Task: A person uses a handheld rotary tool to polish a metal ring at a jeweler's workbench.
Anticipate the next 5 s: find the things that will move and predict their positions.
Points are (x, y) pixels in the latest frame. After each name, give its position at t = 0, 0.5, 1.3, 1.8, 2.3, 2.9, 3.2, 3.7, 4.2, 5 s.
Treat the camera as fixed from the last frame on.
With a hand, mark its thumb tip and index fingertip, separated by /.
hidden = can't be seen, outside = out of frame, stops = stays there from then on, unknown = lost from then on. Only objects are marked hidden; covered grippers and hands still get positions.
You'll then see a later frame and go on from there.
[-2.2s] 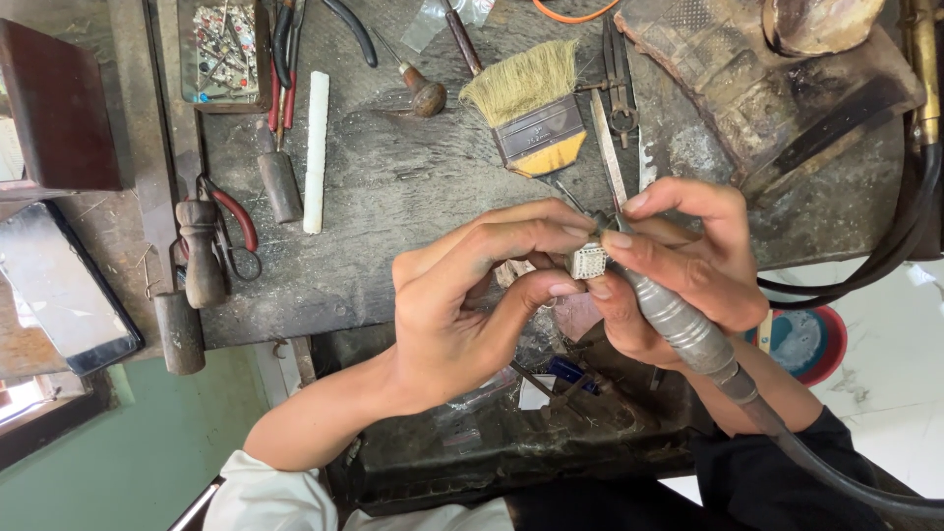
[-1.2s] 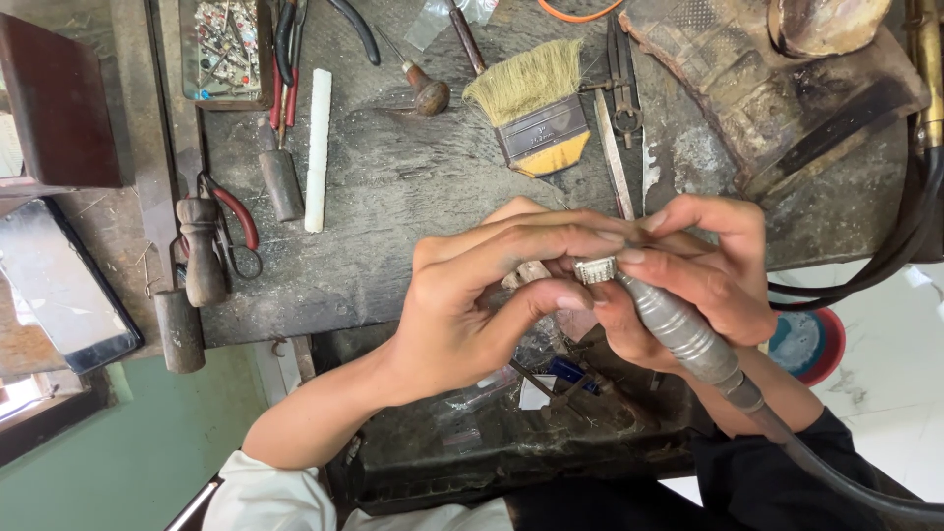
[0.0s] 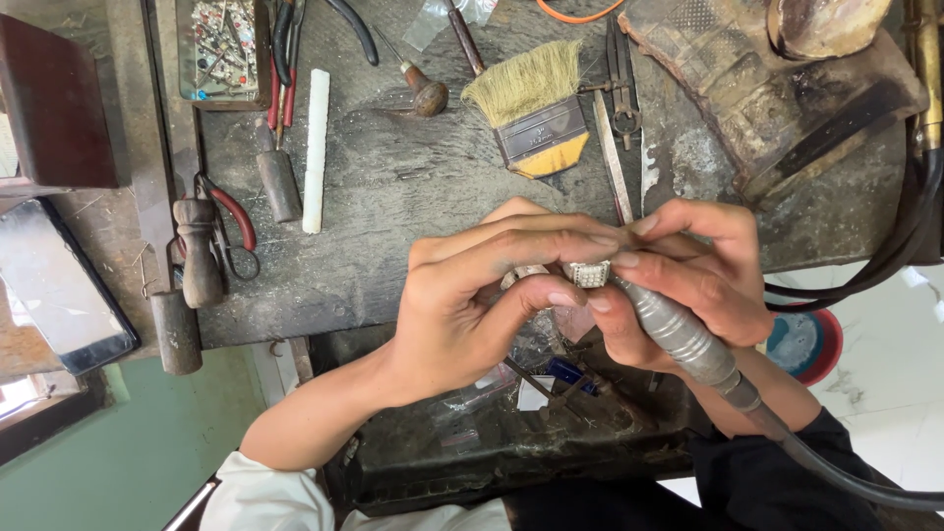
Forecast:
silver square-faced ring: (588, 273) (587, 267) (528, 217) stops
silver rotary tool with flexible shaft: (683, 336) (679, 332) (625, 326) (612, 324) (604, 323) (600, 320) (603, 321) stops
left hand: (583, 285)/(602, 250) (585, 282)/(597, 241) (530, 233)/(525, 219) (522, 235)/(516, 233) (522, 232)/(507, 238) (516, 231)/(500, 236) stops
right hand: (606, 287)/(629, 256) (604, 282)/(628, 248) (550, 276)/(588, 275) (543, 270)/(584, 276) (537, 263)/(577, 278) (536, 267)/(579, 283) (540, 270)/(581, 285) (538, 268)/(581, 284) (546, 262)/(587, 280) (545, 265)/(589, 285)

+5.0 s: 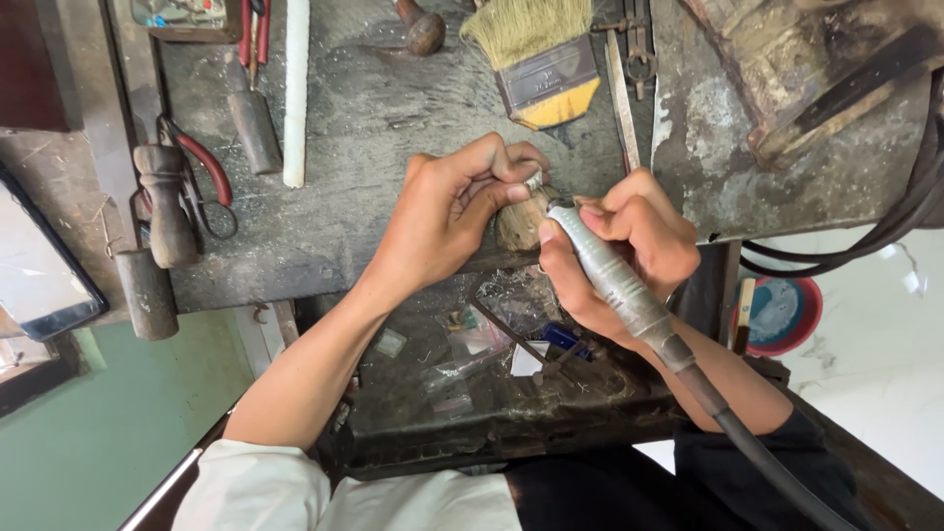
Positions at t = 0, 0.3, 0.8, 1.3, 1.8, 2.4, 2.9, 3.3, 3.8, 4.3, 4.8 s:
left hand: (521, 190)/(501, 194) (519, 189)/(502, 195) (518, 188)/(504, 194) (520, 188)/(503, 194) (519, 188)/(503, 193) (519, 188)/(507, 192) (524, 190)/(506, 195) (527, 185)/(548, 145) (529, 192)/(509, 193) (525, 190)/(498, 188) (520, 183)/(489, 189)

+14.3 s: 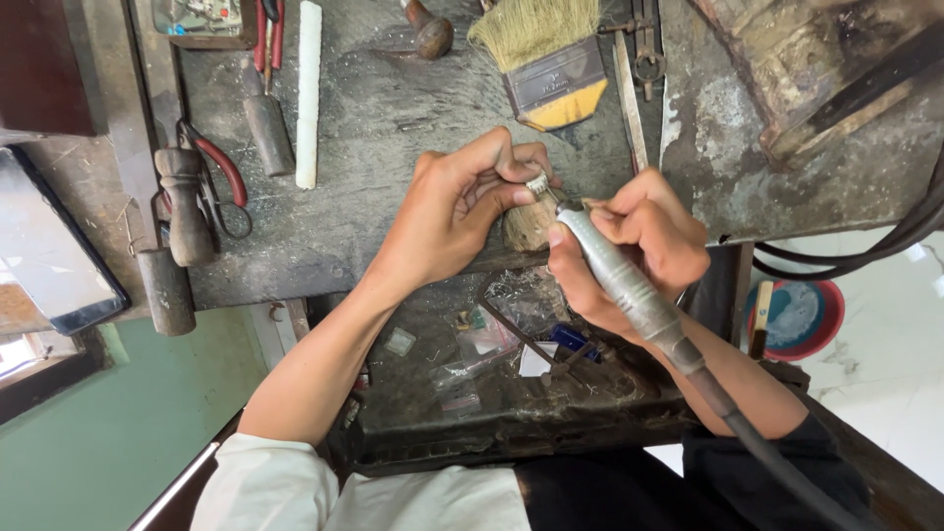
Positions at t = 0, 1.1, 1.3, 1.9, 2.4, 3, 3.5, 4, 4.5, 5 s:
right hand: (558, 225)/(611, 250) (553, 223)/(607, 251) (556, 225)/(608, 249) (554, 229)/(610, 258) (553, 237)/(598, 245) (548, 234)/(595, 246) (547, 243)/(600, 251) stops

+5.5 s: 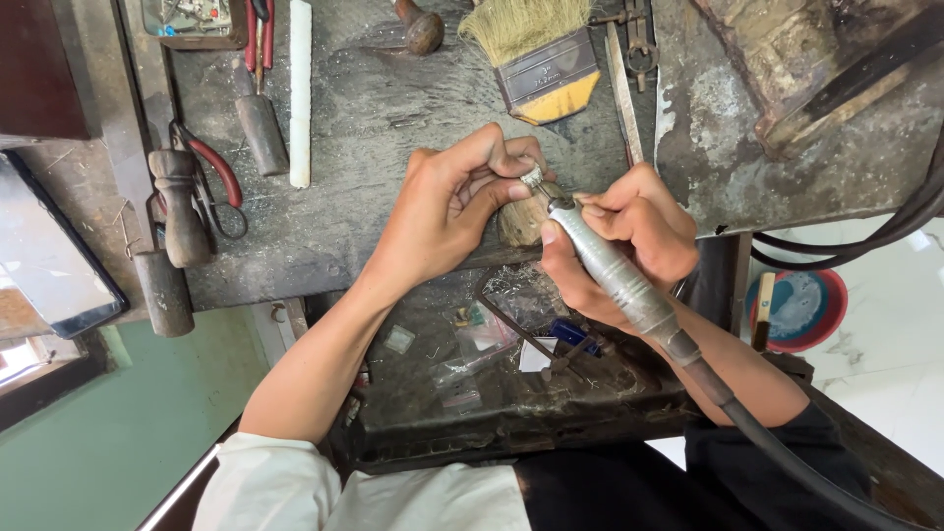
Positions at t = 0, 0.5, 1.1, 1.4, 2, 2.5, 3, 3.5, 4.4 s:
right hand: (543, 225)/(591, 233) (547, 226)/(601, 242) (551, 228)/(597, 244) (544, 226)/(597, 231) (549, 218)/(606, 247) (550, 227)/(599, 240) (551, 218)/(604, 241) (553, 218)/(602, 247) (561, 232)/(599, 242)

